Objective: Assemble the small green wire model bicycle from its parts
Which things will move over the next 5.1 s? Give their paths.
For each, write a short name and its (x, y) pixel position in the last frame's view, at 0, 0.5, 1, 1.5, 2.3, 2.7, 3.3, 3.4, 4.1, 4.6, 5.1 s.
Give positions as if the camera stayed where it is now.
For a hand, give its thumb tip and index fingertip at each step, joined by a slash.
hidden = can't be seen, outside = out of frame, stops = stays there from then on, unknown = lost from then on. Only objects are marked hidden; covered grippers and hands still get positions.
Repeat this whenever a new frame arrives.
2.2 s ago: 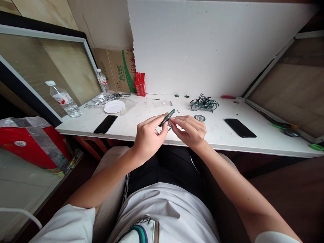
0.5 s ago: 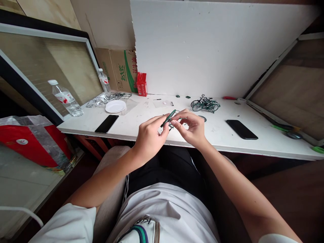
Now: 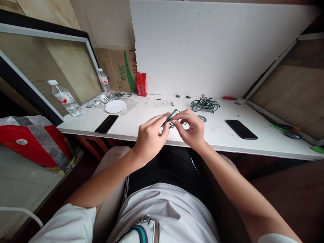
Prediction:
green model bicycle frame with wheel: (171, 121) (172, 119) (171, 120) (169, 120) (169, 119) (171, 119) (171, 119) (171, 119) (176, 119) (171, 120) (171, 128)
left hand: (168, 123)/(173, 114) (167, 123)/(174, 113) (168, 123)/(174, 112) (169, 122)/(173, 115) (169, 122)/(171, 114) (170, 122)/(172, 113) (169, 123)/(173, 112) (169, 123)/(173, 113) (170, 127)/(176, 114) (171, 124)/(173, 113) (174, 123)/(173, 119)

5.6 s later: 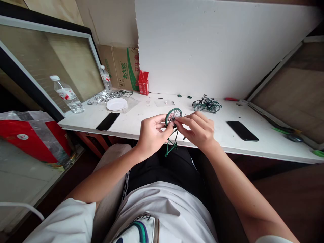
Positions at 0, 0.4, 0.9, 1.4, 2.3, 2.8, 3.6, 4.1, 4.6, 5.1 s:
left hand: (178, 123)/(177, 120) (178, 125)/(177, 121) (177, 122)/(175, 118) (176, 121)/(175, 117) (176, 122)/(175, 114) (176, 123)/(175, 114) (177, 125)/(177, 112) stops
right hand: (177, 123)/(176, 119) (174, 124)/(178, 122) (185, 123)/(175, 119) (187, 120)/(175, 117) (184, 124)/(174, 116) (179, 122)/(176, 117) (180, 118)/(179, 116) (182, 117)/(181, 116) stops

